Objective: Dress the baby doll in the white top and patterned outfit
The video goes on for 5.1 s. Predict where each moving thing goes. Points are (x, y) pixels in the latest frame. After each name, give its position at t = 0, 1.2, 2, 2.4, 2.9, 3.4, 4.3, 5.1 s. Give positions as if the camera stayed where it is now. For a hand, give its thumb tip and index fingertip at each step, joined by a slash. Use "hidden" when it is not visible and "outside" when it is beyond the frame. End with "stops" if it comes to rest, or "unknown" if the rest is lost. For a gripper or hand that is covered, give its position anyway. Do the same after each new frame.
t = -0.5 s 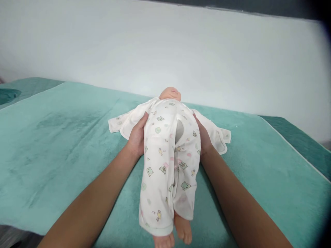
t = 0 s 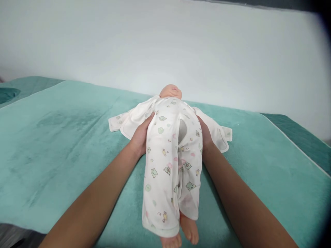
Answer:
white long-sleeved baby top: (139, 114) (137, 120) (131, 127) (132, 125) (135, 124) (137, 121) (140, 124) (138, 131)
patterned baby pants: (173, 156) (168, 162) (163, 184) (165, 168) (164, 194) (166, 168) stops
left hand: (156, 114)/(165, 114) (147, 128)/(150, 123) (136, 140)/(137, 149) (138, 140)/(138, 149) (140, 139)/(141, 146) (141, 140)/(141, 145) (156, 154)/(159, 148) (138, 158)/(137, 163)
right hand: (191, 113)/(180, 114) (200, 194)/(204, 175) outside (161, 238)/(162, 235) outside (189, 162)/(181, 154) (188, 158)/(183, 160) (206, 178)/(195, 178)

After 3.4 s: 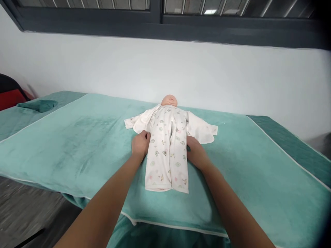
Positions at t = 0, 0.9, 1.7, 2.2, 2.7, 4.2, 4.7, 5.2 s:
white long-sleeved baby top: (147, 119) (149, 120) (148, 124) (148, 122) (164, 123) (163, 117) (165, 124) (166, 126)
left hand: (149, 134)/(148, 139) (160, 144)/(162, 140) (147, 145)/(146, 150) (144, 143)/(145, 147) (142, 143)/(146, 146) (176, 128)/(179, 129) (154, 139)/(156, 142) (157, 110)/(160, 111)
right hand: (183, 148)/(177, 142) (182, 144)/(178, 145) (195, 157)/(187, 157) (201, 136)/(202, 135) (173, 149)/(170, 146) (170, 113)/(164, 110) (178, 112)/(174, 108) (173, 108)/(175, 111)

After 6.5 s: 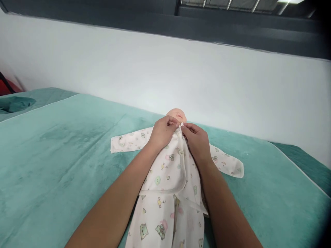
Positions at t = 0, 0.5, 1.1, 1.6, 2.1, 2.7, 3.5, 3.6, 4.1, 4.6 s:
right hand: (182, 126)/(180, 125) (179, 128)/(178, 127) (176, 132)/(179, 126) (178, 130)/(181, 125) (181, 130)/(181, 127) (181, 129)/(181, 127) (185, 129)/(179, 129) (185, 129)/(180, 129) (187, 130)/(181, 129) (182, 130)/(179, 129)

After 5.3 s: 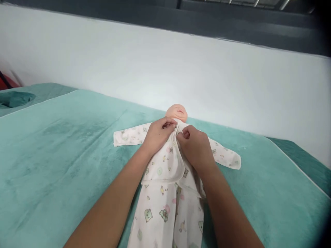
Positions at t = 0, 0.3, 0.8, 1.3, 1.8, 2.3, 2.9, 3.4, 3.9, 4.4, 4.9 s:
white long-sleeved baby top: (171, 157) (175, 156) (176, 156) (176, 156) (176, 159) (176, 159) (173, 156) (175, 157) (178, 156) stops
left hand: (175, 126)/(178, 126) (183, 131)/(181, 133) (183, 126)/(181, 131) (183, 127)/(181, 128) (186, 129)/(181, 126) (183, 130)/(181, 126) (176, 145)/(178, 148) (181, 148)/(179, 149) (191, 144)/(188, 146) (190, 143)/(187, 140) (191, 144)/(187, 141)
right hand: (182, 134)/(184, 139) (187, 129)/(192, 134) (185, 128)/(185, 131) (183, 131)/(182, 131) (178, 139)/(182, 134) (176, 140)/(180, 131) (177, 155)/(186, 158) (184, 152)/(187, 159) (191, 140)/(197, 151) (188, 139)/(193, 153) (190, 141)/(188, 147)

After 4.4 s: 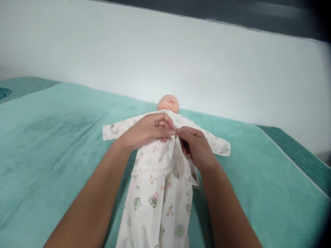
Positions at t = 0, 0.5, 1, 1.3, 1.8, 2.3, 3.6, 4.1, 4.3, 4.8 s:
left hand: (177, 132)/(174, 130) (178, 133)/(175, 131) (177, 137)/(174, 132) (173, 137)/(174, 133) (177, 135)/(172, 132) (176, 136)/(171, 134) (168, 138)/(169, 134) stops
right hand: (175, 129)/(181, 143) (177, 131)/(177, 137) (170, 143)/(175, 138) (170, 142)/(176, 138) (170, 143)/(173, 139) (169, 142)/(171, 138) (168, 142)/(172, 139) (167, 143)/(171, 140) (169, 140)/(171, 139) (170, 139)/(171, 139)

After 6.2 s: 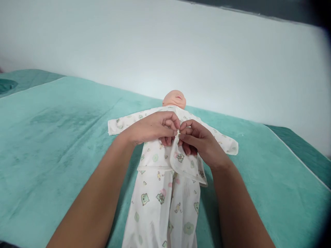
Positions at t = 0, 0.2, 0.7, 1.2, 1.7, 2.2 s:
white long-sleeved baby top: (171, 148) (171, 148) (174, 145) (172, 142) (176, 144) (176, 144)
left hand: (175, 134)/(180, 131) (174, 138)/(180, 133) (178, 134)/(179, 138) (153, 138)/(156, 147) (140, 187)/(141, 165) (132, 174)/(134, 170)
right hand: (180, 135)/(181, 132) (180, 135)/(182, 133) (193, 121)/(194, 125) (179, 160)/(186, 175) (203, 191)/(198, 187) (208, 187)/(201, 181)

